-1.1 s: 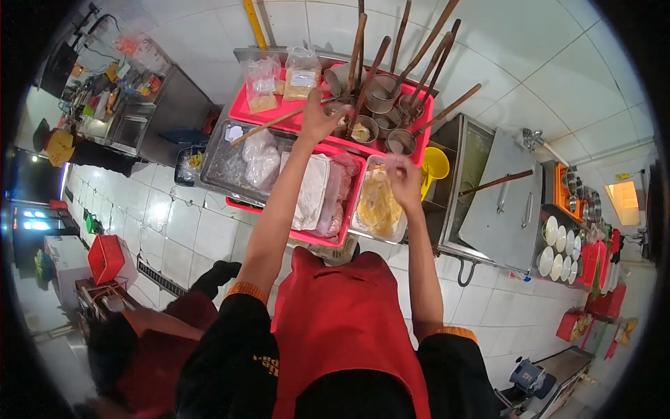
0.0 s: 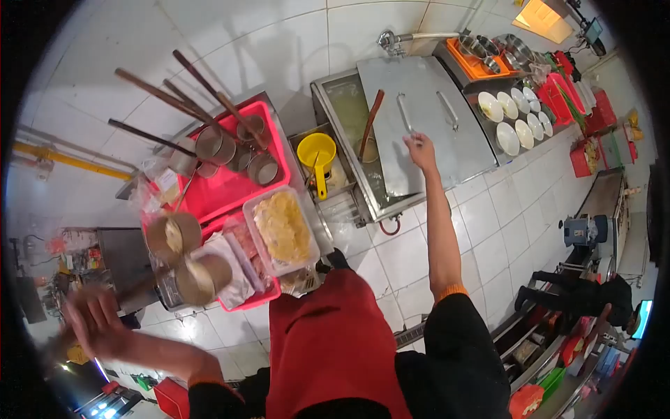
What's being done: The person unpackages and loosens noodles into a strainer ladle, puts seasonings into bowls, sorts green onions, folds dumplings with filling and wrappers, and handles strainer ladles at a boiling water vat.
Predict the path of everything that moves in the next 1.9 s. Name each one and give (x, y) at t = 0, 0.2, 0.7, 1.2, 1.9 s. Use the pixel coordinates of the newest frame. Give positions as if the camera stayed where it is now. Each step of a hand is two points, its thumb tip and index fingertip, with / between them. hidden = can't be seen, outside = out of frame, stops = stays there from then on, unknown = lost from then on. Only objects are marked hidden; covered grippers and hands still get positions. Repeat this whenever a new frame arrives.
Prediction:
pair of wooden-handled strainer ladles with dumplings: (173, 266) (227, 297) (272, 318) (357, 359) (461, 214)
flat steel vat lid with handle: (408, 122) (408, 120) (436, 111) (439, 115) (439, 116)
left hand: (74, 315)/(71, 289) (132, 332)/(141, 343) (224, 390)/(231, 396) (357, 413)/(361, 412) (478, 215)/(459, 247)
right hand: (405, 137)/(413, 135) (400, 111)/(411, 110) (435, 93)/(442, 95) (445, 109)/(448, 105) (446, 119)/(449, 105)

